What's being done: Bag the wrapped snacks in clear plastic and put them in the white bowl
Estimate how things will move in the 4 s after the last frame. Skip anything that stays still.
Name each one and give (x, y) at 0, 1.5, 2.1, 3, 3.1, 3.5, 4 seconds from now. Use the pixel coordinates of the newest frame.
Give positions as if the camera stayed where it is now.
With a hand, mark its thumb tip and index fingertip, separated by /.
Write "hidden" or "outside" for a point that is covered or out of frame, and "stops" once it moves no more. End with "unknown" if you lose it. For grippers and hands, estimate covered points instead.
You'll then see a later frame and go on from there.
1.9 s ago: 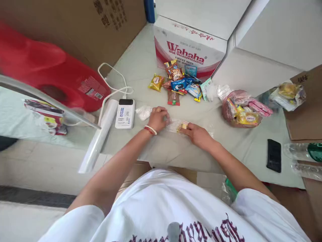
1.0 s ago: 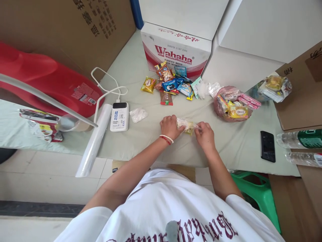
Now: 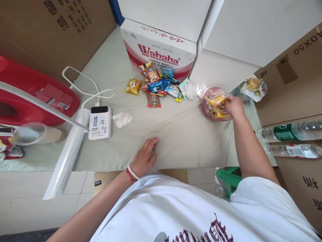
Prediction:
clear plastic film sheet: (123, 120) (172, 141) (178, 144) (165, 133) (169, 139) (163, 142) (153, 133)
left hand: (156, 153)/(160, 141) (172, 140)/(169, 142) (157, 138)/(154, 142) (157, 130)/(155, 136) (160, 133)/(158, 140) (157, 134)/(154, 146) (127, 127)/(134, 138)

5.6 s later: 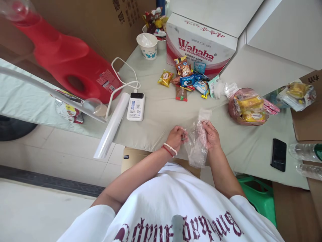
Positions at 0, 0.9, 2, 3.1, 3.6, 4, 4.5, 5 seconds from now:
clear plastic film sheet: (198, 139) (189, 129) (189, 122) (184, 124) (184, 124) (182, 128) (181, 116) (180, 119)
light blue snack packet: (201, 87) (201, 87) (201, 87) (187, 123) (181, 124) stops
left hand: (187, 126)/(183, 131) (176, 122)/(180, 118) (175, 124)/(171, 112) (173, 125)/(172, 115) (165, 143)/(171, 135) (161, 129)/(164, 131) (164, 116)/(160, 124) (168, 115)/(162, 107)
right hand: (202, 122)/(201, 123) (191, 124)/(193, 124) (215, 128)/(214, 126) (189, 119)/(184, 121) (195, 152)/(192, 141) (201, 134)/(198, 135) (201, 116)/(201, 118) (180, 107)/(179, 103)

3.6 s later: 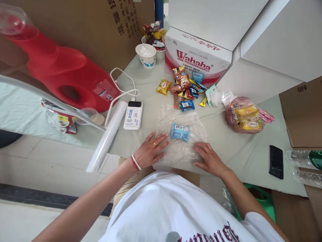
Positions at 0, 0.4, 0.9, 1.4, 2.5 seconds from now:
clear plastic film sheet: (181, 136) (182, 140) (180, 127) (179, 128) (184, 131)
left hand: (164, 153)/(169, 144) (159, 139)/(163, 140) (162, 125)/(159, 133) (167, 123)/(160, 115) (174, 126)/(176, 127)
right hand: (194, 161)/(191, 150) (200, 144)/(197, 144) (199, 124)/(199, 126) (178, 115)/(177, 110) (178, 142)/(172, 137)

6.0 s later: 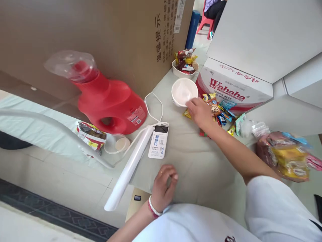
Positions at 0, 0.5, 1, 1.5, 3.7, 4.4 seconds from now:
white paper cup with blue pattern: (185, 93) (220, 184) (219, 195) (209, 182) hidden hidden
crumpled clear plastic wad: (185, 91) (216, 178) (211, 193) (269, 134) (262, 126) (262, 126)
white square bowl: (184, 71) (184, 71) (184, 71) (184, 71) (180, 81) (222, 111)
bunch of assorted wrapped snacks: (186, 61) (186, 61) (186, 61) (186, 61) (182, 72) hidden
left hand: (176, 174)/(177, 175) (211, 180)/(194, 156) (212, 194)/(198, 169) (200, 178)/(185, 161) (179, 174)/(181, 176) (179, 173)/(180, 176)
right hand: (189, 105)/(186, 106) (220, 193)/(212, 187) (206, 196)/(203, 184) (268, 131)/(287, 121) (179, 87)/(177, 89) (227, 123)/(230, 130)

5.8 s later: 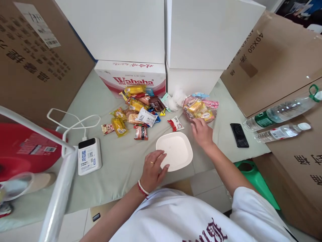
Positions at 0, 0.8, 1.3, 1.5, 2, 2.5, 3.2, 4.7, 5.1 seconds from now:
light blue snack packet: (200, 96) (203, 104) (206, 100) stops
white square bowl: (174, 151) (172, 146) (194, 138) (203, 125) stops
pink bowl of bagged snacks: (200, 109) (210, 110) (211, 102) stops
clear plastic film sheet: (173, 103) (173, 103) (173, 103) (173, 103) (175, 104) (169, 131) (153, 162) (154, 152) (150, 151)
left hand: (166, 164)/(168, 155) (165, 166)/(173, 159) (190, 153)/(192, 154) (199, 136)/(203, 134) (143, 181)/(149, 179) (112, 205)/(116, 200) (140, 158)/(142, 158) (143, 168)/(141, 165) (144, 150)/(145, 152)
right hand: (193, 124)/(192, 120) (222, 120)/(219, 116) (214, 116)/(214, 111) (223, 115)/(222, 112) (178, 100)/(178, 104) (172, 133)/(174, 130) (167, 157)/(166, 154) (164, 145)/(167, 146) (161, 148)/(162, 149)

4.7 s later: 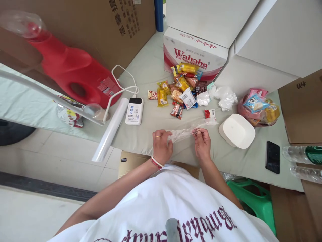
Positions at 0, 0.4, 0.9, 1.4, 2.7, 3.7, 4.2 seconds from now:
clear plastic film sheet: (185, 132) (183, 129) (179, 130) (178, 137) (187, 133) (184, 134) (179, 130)
left hand: (172, 141)/(171, 137) (180, 126)/(178, 129) (171, 123)/(170, 134) (169, 126)/(170, 132) (172, 142)/(168, 140) (168, 129)/(163, 128) (175, 131)/(169, 136)
right hand: (198, 130)/(197, 132) (195, 131)/(194, 132) (183, 130)/(185, 130) (187, 127)/(186, 131) (204, 127)/(202, 131) (199, 137)/(201, 136) (188, 141)/(189, 139)

